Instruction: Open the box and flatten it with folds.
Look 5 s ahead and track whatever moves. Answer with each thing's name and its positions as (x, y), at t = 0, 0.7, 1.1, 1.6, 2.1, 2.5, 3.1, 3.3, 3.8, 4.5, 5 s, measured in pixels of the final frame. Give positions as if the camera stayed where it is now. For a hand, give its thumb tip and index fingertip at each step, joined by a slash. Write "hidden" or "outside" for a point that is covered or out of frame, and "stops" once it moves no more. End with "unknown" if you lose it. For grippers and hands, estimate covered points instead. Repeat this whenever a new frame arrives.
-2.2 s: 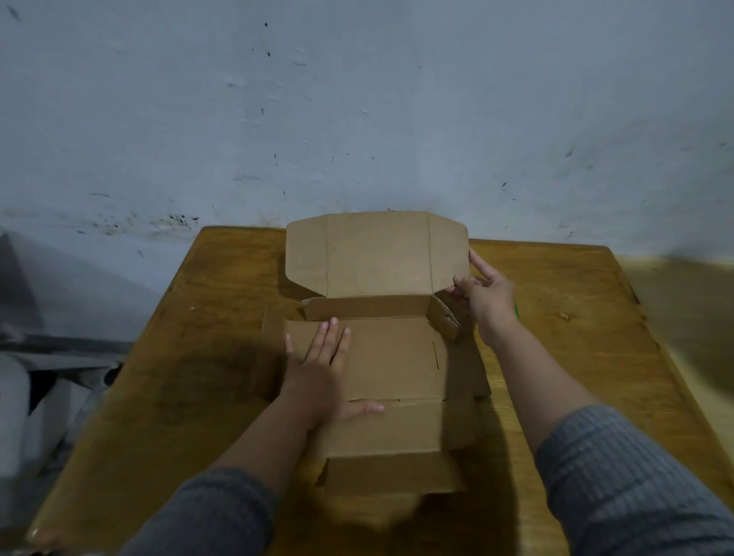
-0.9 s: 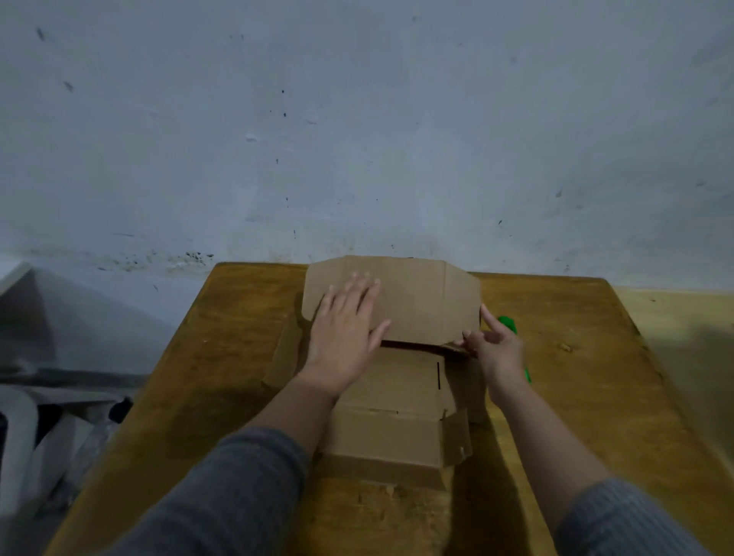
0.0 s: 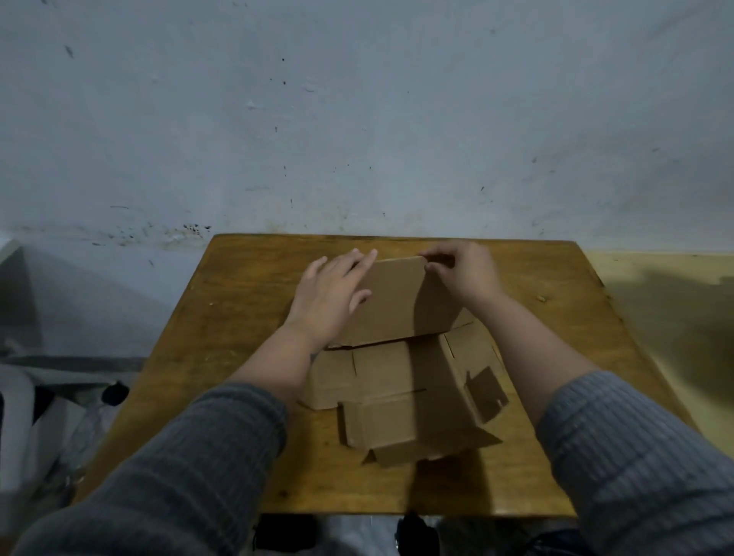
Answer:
brown cardboard box: (396, 355) (394, 383) (404, 394) (403, 384) (400, 377) (400, 378) (385, 382) (385, 383) (382, 385) (379, 383) (406, 375)
left hand: (367, 286)/(370, 243) (422, 397)/(395, 360) (424, 404)/(396, 369) (430, 379)/(400, 366) (411, 396)/(395, 360) (411, 396)/(395, 360) (411, 397)/(395, 361) (412, 397)/(395, 361) (404, 425)/(385, 385) (324, 401)/(308, 387) (393, 382)/(359, 353)
right hand: (429, 261)/(421, 251) (466, 416)/(450, 405) (467, 442)/(460, 403) (451, 403)/(459, 373) (501, 385)/(510, 370) (496, 387)/(497, 362) (460, 405)/(443, 371) (453, 407)/(437, 368) stops

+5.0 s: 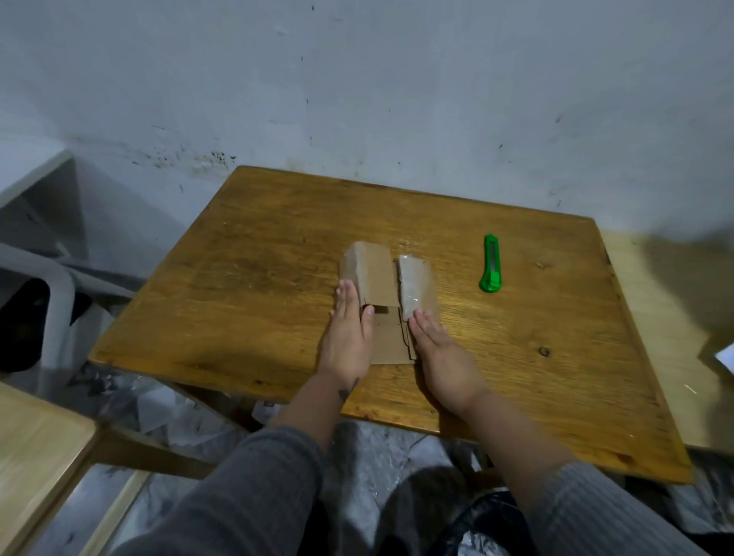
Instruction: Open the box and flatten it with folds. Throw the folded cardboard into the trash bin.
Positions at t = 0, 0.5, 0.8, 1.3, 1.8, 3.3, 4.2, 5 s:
brown cardboard box: (385, 303) (389, 305) (390, 305) (388, 307) (388, 308) (388, 300) (425, 329) outside
left hand: (371, 304)/(346, 277) (383, 306)/(364, 276) (387, 309)/(371, 283) (400, 325)/(381, 291) (396, 317)/(381, 288) (378, 272)/(377, 249) (411, 317)/(402, 272) outside
right hand: (425, 344)/(414, 306) (426, 347)/(414, 309) (426, 346)/(414, 308) (414, 339)/(411, 293) (398, 287)/(403, 262) (407, 281)/(414, 262) (448, 315)/(462, 276) outside

